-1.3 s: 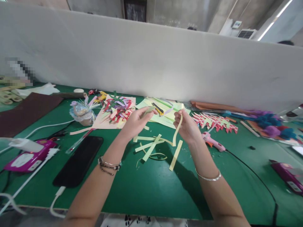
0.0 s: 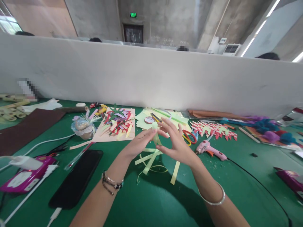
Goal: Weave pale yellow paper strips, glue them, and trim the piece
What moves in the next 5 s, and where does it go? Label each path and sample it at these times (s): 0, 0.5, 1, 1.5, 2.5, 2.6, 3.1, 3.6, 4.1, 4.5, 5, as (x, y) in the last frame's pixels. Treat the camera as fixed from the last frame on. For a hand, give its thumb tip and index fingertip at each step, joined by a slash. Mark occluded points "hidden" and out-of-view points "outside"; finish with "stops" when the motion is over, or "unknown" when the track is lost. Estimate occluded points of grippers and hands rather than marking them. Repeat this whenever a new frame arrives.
pale yellow paper strip: (158, 140) (157, 143) (165, 137) (167, 146) (165, 160) (167, 163) (170, 178) (175, 182) (173, 170) (178, 165) (195, 157)
long pale green paper strip: (155, 130) (155, 133) (151, 133) (157, 139) (162, 172) (163, 173) (169, 180) (175, 178) (168, 176) (169, 175) (169, 164)
left hand: (157, 128)/(166, 138) (158, 133)/(168, 139) (154, 126)/(163, 131) (164, 134)/(172, 140) (160, 154)/(166, 154) (160, 154)/(166, 155) (168, 165)/(168, 168) (168, 164)/(169, 165) (162, 165)/(163, 163) (161, 165)/(161, 170) (151, 151)/(149, 154)
right hand: (157, 146)/(156, 125) (160, 140)/(157, 125) (172, 125)/(166, 130) (165, 133)/(157, 138) (169, 163)/(168, 169) (169, 163)/(169, 170) (168, 172)/(162, 170) (168, 167)/(170, 174) (171, 161)/(175, 170) (177, 157)/(176, 165) (196, 151)/(188, 152)

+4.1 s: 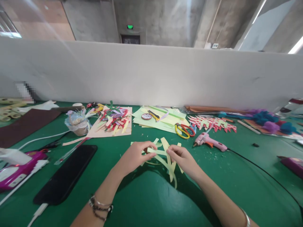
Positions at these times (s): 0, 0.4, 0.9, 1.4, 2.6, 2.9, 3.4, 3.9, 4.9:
pale yellow paper strip: (169, 158) (174, 152) (190, 142) (182, 152) (184, 155) (178, 155) (170, 166) (170, 166) (171, 164)
long pale green paper strip: (162, 161) (163, 160) (162, 148) (162, 148) (159, 140) (159, 140) (164, 142) (165, 143) (171, 144)
left hand: (156, 153)/(158, 151) (155, 153)/(156, 158) (144, 137)/(142, 142) (144, 140)/(142, 146) (150, 138)/(148, 142) (153, 138)/(152, 142) (159, 143)/(160, 136) (159, 144)/(161, 136) (160, 142)/(158, 133)
right hand: (166, 148)/(171, 158) (172, 143)/(172, 153) (191, 135)/(184, 139) (179, 139)/(172, 146) (180, 140)/(177, 149) (175, 143)/(171, 153) (165, 153)/(165, 163) (167, 152)/(169, 163) (166, 149)/(164, 158)

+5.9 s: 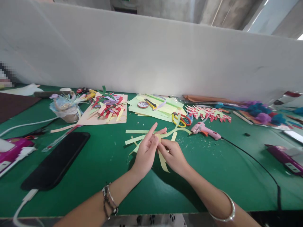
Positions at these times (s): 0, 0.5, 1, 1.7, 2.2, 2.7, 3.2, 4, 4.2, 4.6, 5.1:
pale yellow paper strip: (162, 160) (162, 156) (170, 157) (166, 172) (168, 169) (159, 181) (118, 198) (108, 187) (126, 170) (143, 160) (139, 162)
pale yellow paper strip: (174, 137) (174, 137) (174, 137) (174, 137) (174, 137) (174, 137) (174, 137) (169, 150) (169, 147) (169, 150) (166, 142)
long pale green paper strip: (167, 134) (167, 131) (172, 131) (168, 135) (169, 135) (162, 142) (134, 152) (136, 147) (142, 139) (146, 130) (146, 132)
left hand: (160, 135)/(157, 123) (157, 132)/(154, 120) (162, 136)/(161, 126) (158, 146)/(158, 152) (157, 145)/(159, 151) (150, 150)/(150, 157) (118, 163)/(117, 169) (120, 154)/(121, 157) (128, 143)/(128, 146) (136, 133)/(136, 136) (138, 135)/(141, 133)
right hand: (156, 142)/(161, 154) (159, 141)/(164, 145) (162, 135)/(161, 142) (158, 142)/(159, 146) (157, 142)/(163, 148) (165, 137)/(166, 144) (176, 133)/(177, 138) (166, 146)/(174, 145) (166, 150)/(165, 143) (168, 149)/(161, 136) (164, 139)/(160, 139)

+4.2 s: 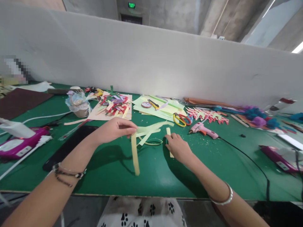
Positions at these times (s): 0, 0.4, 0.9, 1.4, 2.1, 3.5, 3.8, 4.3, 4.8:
pale yellow paper strip: (135, 154) (148, 150) (144, 152) (145, 147) (140, 148) (139, 150) (142, 148) stops
pale yellow paper strip: (170, 142) (169, 144) (168, 134) (170, 129) (172, 123) (169, 128) stops
long pale green paper strip: (149, 129) (151, 125) (151, 126) (151, 125) (150, 114) (150, 125) stops
left hand: (137, 132)/(137, 135) (142, 127)/(142, 130) (143, 129)/(146, 127) (143, 126)/(146, 123) (137, 121)/(136, 116) (136, 123)/(136, 120) (138, 126)/(139, 124) stops
right hand: (168, 144)/(166, 139) (169, 144)/(163, 132) (166, 134)/(163, 133) (169, 132)/(165, 125) (174, 127)/(172, 124) (171, 130)/(167, 124) (172, 130)/(168, 125) (174, 129)/(171, 121) (172, 130)/(168, 122)

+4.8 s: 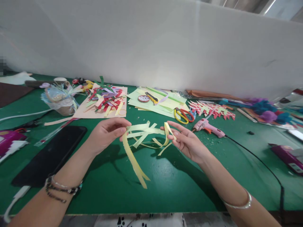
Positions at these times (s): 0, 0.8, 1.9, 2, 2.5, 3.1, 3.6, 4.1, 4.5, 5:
pale yellow paper strip: (134, 161) (135, 160) (137, 163) (137, 163) (137, 164) (138, 162) (143, 162) (143, 159) (149, 164) (159, 168)
pale yellow paper strip: (168, 131) (168, 131) (168, 132) (169, 131) (174, 127) (175, 129) (170, 141) (170, 137) (174, 135) (191, 132)
long pale green paper strip: (146, 129) (147, 129) (148, 129) (148, 129) (149, 129) (150, 128) (149, 132) (147, 129) (148, 130) (156, 127)
left hand: (127, 130)/(130, 126) (127, 131)/(130, 126) (128, 134)/(130, 133) (127, 134)/(129, 132) (127, 133)/(129, 132) (129, 134)/(131, 133) (135, 137)/(140, 137) (132, 135)/(138, 135) (135, 136)/(138, 138) (142, 138)/(142, 136)
right hand: (173, 133)/(168, 122) (172, 134)/(168, 123) (169, 134)/(168, 127) (171, 132)/(171, 129) (174, 129)/(175, 132) (175, 130)/(173, 135) (167, 136)/(168, 136) (168, 134)/(169, 128) (172, 135)/(171, 121) (190, 126)/(189, 112)

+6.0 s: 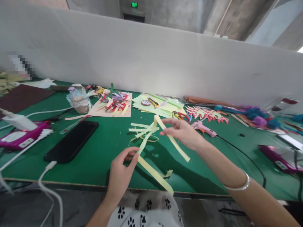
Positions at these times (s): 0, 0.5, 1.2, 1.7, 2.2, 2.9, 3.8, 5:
pale yellow paper strip: (155, 175) (153, 177) (144, 189) (130, 177) (129, 177) (131, 177) (155, 169) (140, 159)
pale yellow paper strip: (169, 134) (167, 121) (173, 127) (170, 148) (172, 152) (171, 157) (168, 170) (153, 161)
long pale green paper strip: (146, 140) (140, 146) (144, 146) (135, 150) (137, 153) (140, 152) (161, 139) (156, 135)
left hand: (138, 152)/(139, 152) (133, 161)/(137, 160) (128, 163)/(134, 166) (123, 158)/(131, 163) (124, 162)/(127, 175) (122, 161)/(124, 171) (147, 145)/(149, 134) (145, 142)/(150, 142)
right hand: (163, 130)/(159, 123) (166, 119)/(166, 129) (174, 125)/(175, 136) (166, 144)/(167, 154) (167, 152)/(171, 159) (167, 153)/(170, 159) (155, 161)/(162, 171) (148, 149)/(146, 134)

